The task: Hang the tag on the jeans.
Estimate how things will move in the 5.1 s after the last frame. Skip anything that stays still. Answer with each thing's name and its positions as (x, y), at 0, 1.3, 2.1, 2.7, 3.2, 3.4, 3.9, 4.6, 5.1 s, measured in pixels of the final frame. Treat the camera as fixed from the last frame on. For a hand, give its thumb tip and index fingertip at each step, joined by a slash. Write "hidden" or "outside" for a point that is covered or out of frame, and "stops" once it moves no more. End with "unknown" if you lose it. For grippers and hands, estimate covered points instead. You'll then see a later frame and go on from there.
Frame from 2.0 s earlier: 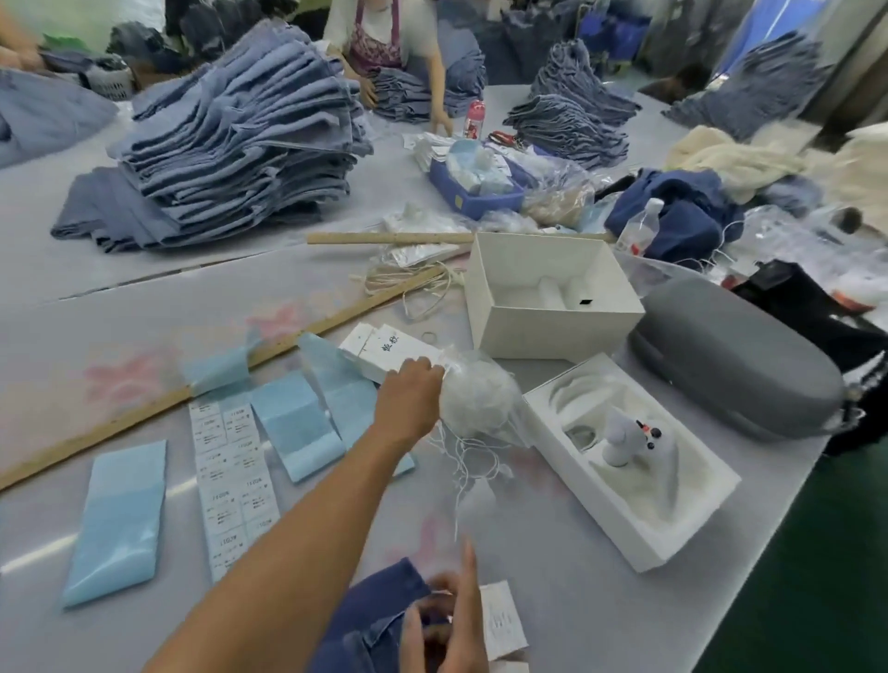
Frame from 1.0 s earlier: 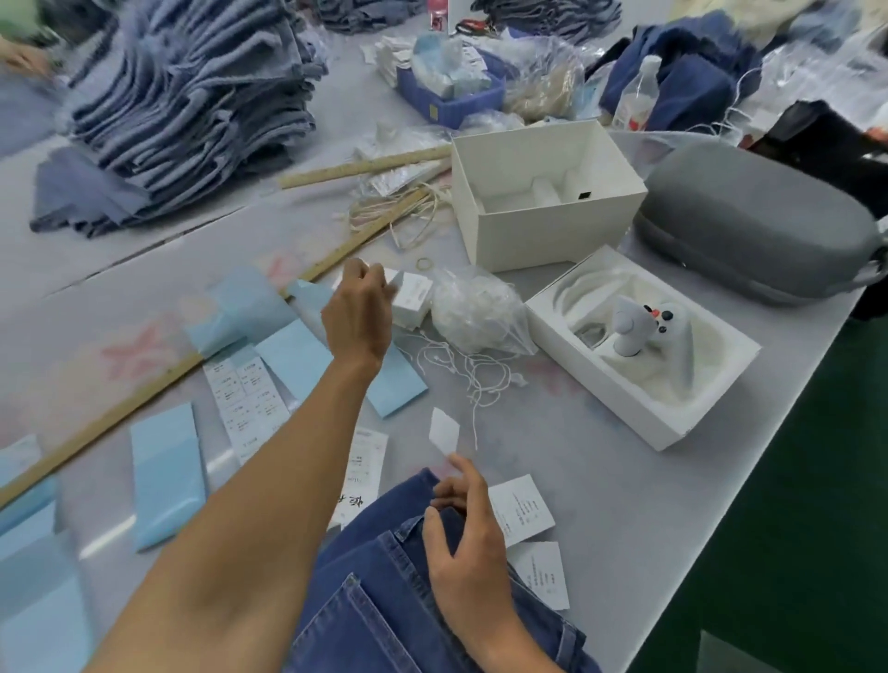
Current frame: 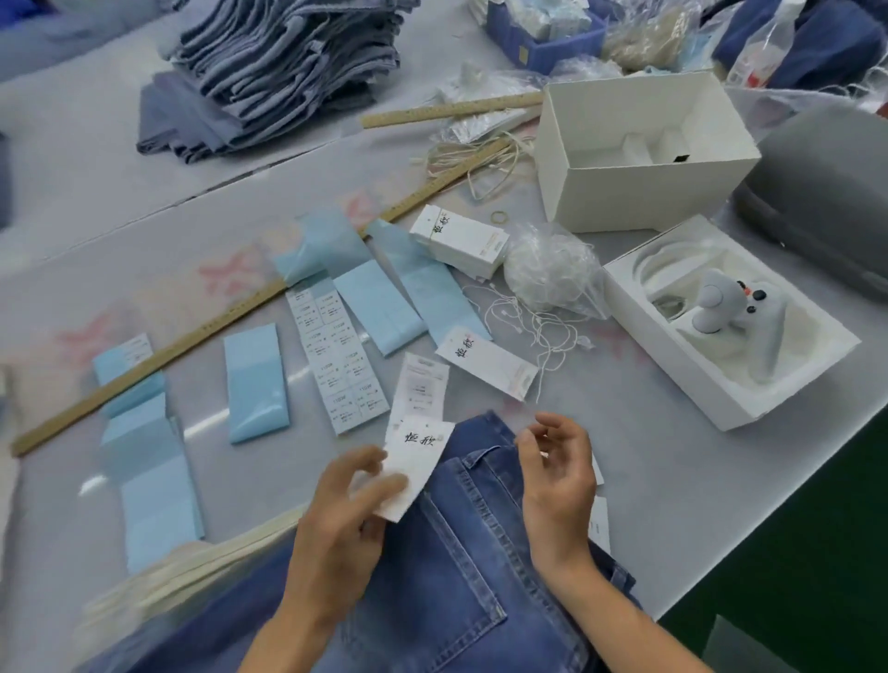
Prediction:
small white label sticker: hidden (371, 620) (376, 613) (423, 570) (420, 565) (417, 561) (440, 490) (438, 498) (437, 521)
white hang tag with black calligraphy and size label: (412, 465) (372, 604) (384, 587) (419, 556) (417, 553) (416, 550) (435, 476) (436, 483) (435, 502)
white tag string: hidden hidden hidden hidden (562, 359) (558, 358) (551, 359) (548, 351) (513, 376)
left hand: (376, 501)/(404, 480) (343, 600)/(338, 604) (371, 604)/(351, 584) (418, 547)/(412, 536) (418, 543)/(409, 533) (416, 541)/(407, 528) (432, 465)/(425, 461) (432, 469)/(423, 462) (421, 463)/(425, 484)
right hand: (522, 432)/(534, 418) (393, 593)/(387, 608) (378, 569)/(379, 533) (583, 372)/(576, 371) (577, 373)/(577, 358) (575, 359)/(573, 354) (556, 366)/(553, 351) (550, 334)/(546, 329) (508, 336)/(507, 330)

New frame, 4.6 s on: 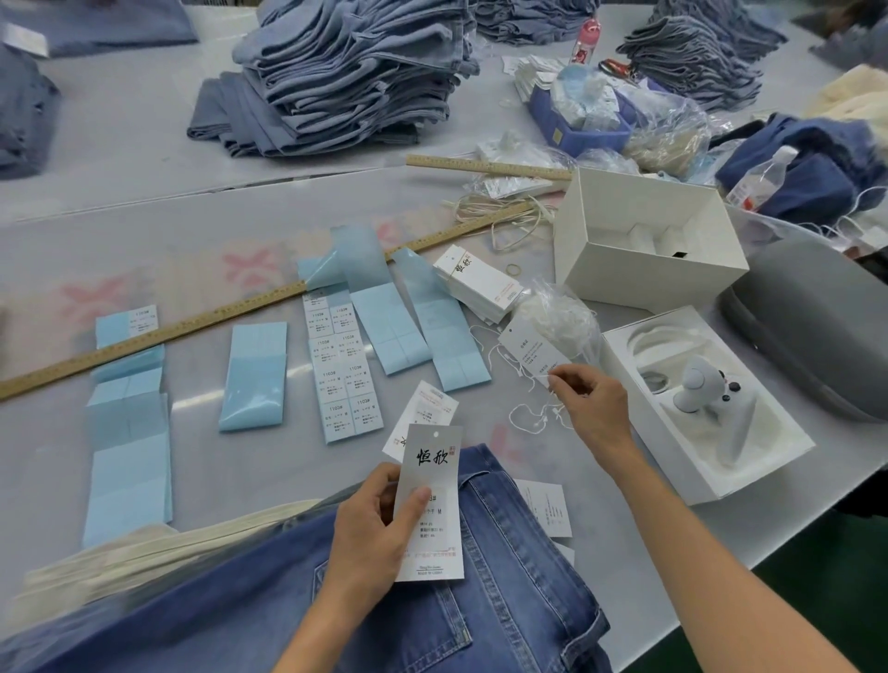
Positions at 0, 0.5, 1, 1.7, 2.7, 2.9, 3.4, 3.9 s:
small white label sticker: (430, 518) (430, 538) (408, 551) (424, 560) hidden hidden hidden hidden
white hang tag with black calligraphy and size label: (430, 502) (431, 519) (406, 539) (422, 548) (426, 562) (387, 497) (503, 504) (583, 460)
white tag string: (547, 400) (522, 414) (441, 478) (445, 476) (427, 496) (391, 476) (541, 454) hidden
left hand: (428, 489)/(422, 480) (425, 479)/(423, 501) (398, 497)/(404, 467) (401, 485)/(397, 470) (384, 486)/(390, 473) (358, 471)/(354, 457) (434, 465)/(434, 441) (465, 477)/(467, 472)
right hand: (551, 384)/(549, 379) (524, 378)/(525, 371) (427, 485)/(419, 475) (428, 475)/(425, 463) (409, 489)/(404, 473) (396, 470)/(391, 444) (512, 449)/(510, 456) (548, 465)/(555, 476)

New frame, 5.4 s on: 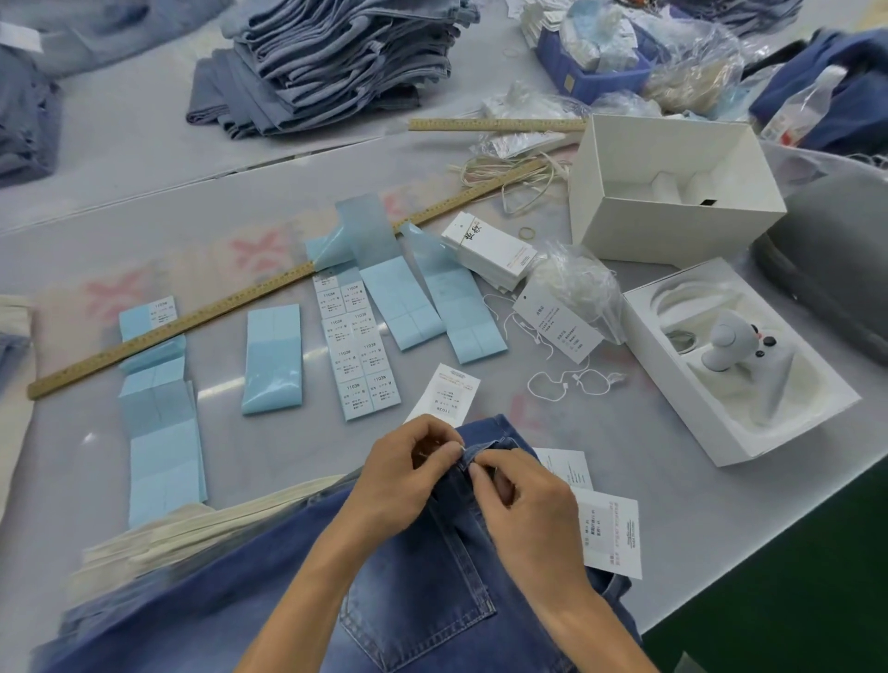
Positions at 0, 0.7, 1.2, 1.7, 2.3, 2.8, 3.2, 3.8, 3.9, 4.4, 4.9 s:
white hang tag with black calligraphy and size label: (599, 531) (559, 483) (564, 483) (553, 473) (535, 467) (537, 458) stops
white tag string: (472, 465) (498, 461) (498, 460) (508, 468) (499, 466) (490, 471) stops
left hand: (452, 450)/(459, 450) (463, 405)/(468, 409) (489, 431)/(495, 430) (503, 445)/(514, 443) (488, 440)/(490, 442) (482, 476)/(479, 449) (482, 471)/(469, 448) (481, 471)/(468, 451) (479, 470)/(466, 450) (472, 467)/(458, 441) (474, 470)/(461, 441)
right hand: (474, 471)/(473, 478) (539, 499)/(530, 498) (528, 496)/(524, 499) (530, 489)/(528, 488) (516, 475)/(510, 459) (499, 473)/(498, 456) (492, 473)/(493, 456) stops

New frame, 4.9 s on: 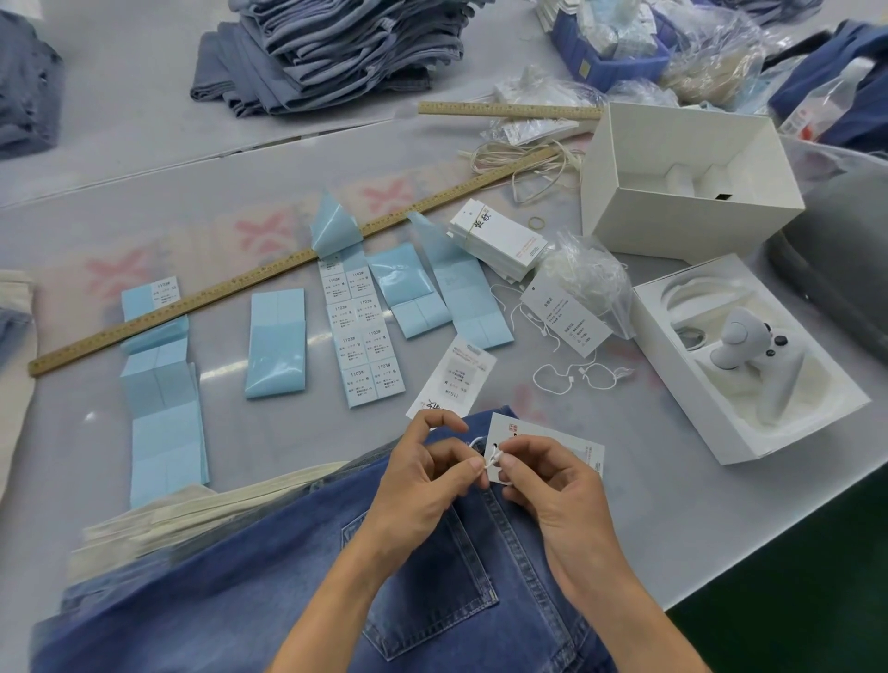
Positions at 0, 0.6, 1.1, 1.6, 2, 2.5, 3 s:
white hang tag with black calligraphy and size label: (545, 450) (544, 453) (543, 454) (544, 452) (543, 453) (539, 450) (526, 452)
white tag string: (493, 459) (487, 460) (489, 461) (488, 460) (485, 458) (488, 463) (481, 445)
left hand: (481, 461)/(468, 432) (477, 457)/(460, 428) (492, 468)/(477, 447) (489, 467)/(471, 443) (487, 466)/(469, 441) (491, 467)/(477, 457) (480, 458)/(481, 461)
right hand: (499, 458)/(500, 444) (493, 462)/(494, 448) (494, 459)/(495, 448) (492, 460)/(493, 447) (488, 463)/(490, 449) (498, 470)/(489, 457) (518, 438)/(519, 394)

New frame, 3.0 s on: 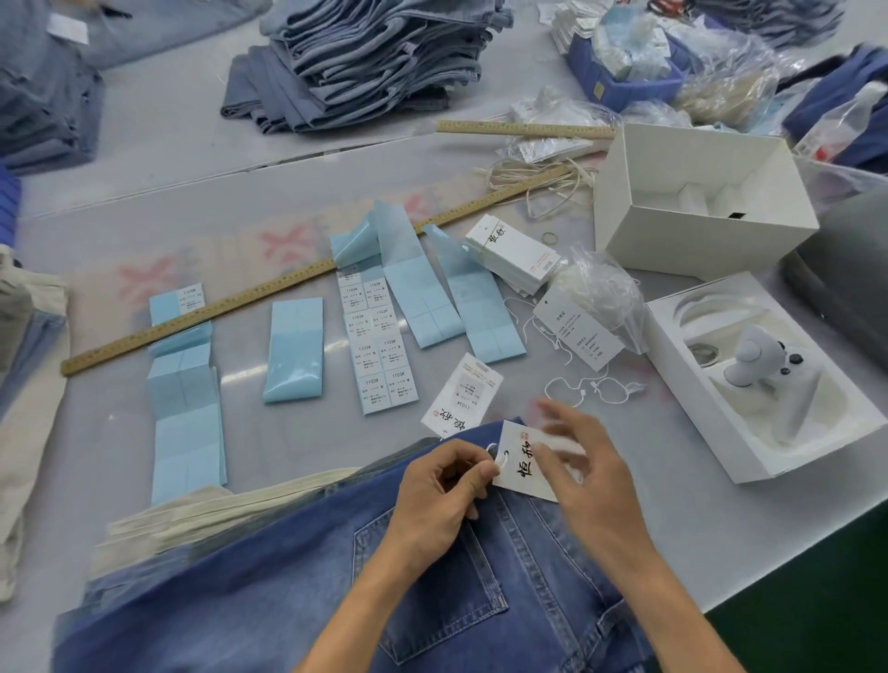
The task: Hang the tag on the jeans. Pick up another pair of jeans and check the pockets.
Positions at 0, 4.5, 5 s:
left hand: (493, 467)/(493, 469) outside outside

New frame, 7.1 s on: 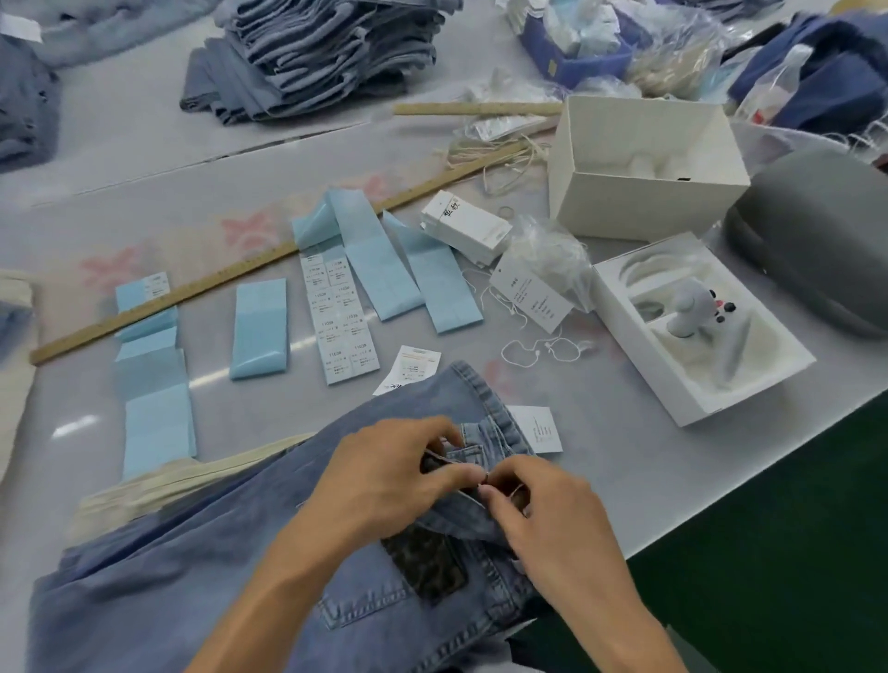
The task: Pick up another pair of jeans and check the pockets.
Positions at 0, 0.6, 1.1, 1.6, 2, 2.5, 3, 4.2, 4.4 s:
light blue jeans with patterned pocket: (319, 541) (325, 532) (333, 536) (330, 537) (335, 527) (331, 520) (332, 525) (329, 508) (343, 486)
left hand: (483, 463)/(461, 441) (422, 464)/(418, 469) (423, 474)/(415, 481) (440, 521)/(462, 487) (418, 501)/(448, 458) (428, 501)/(422, 506) (382, 509)/(384, 529) (465, 421)/(447, 399) (468, 415)/(449, 412)
right hand: (470, 482)/(481, 488) (450, 505)/(455, 521) (476, 529)/(474, 527) (481, 524)/(478, 526) (470, 524)/(461, 519) (460, 520)/(456, 515) (445, 537)/(450, 537) (486, 452)/(501, 424) (478, 417)/(477, 409)

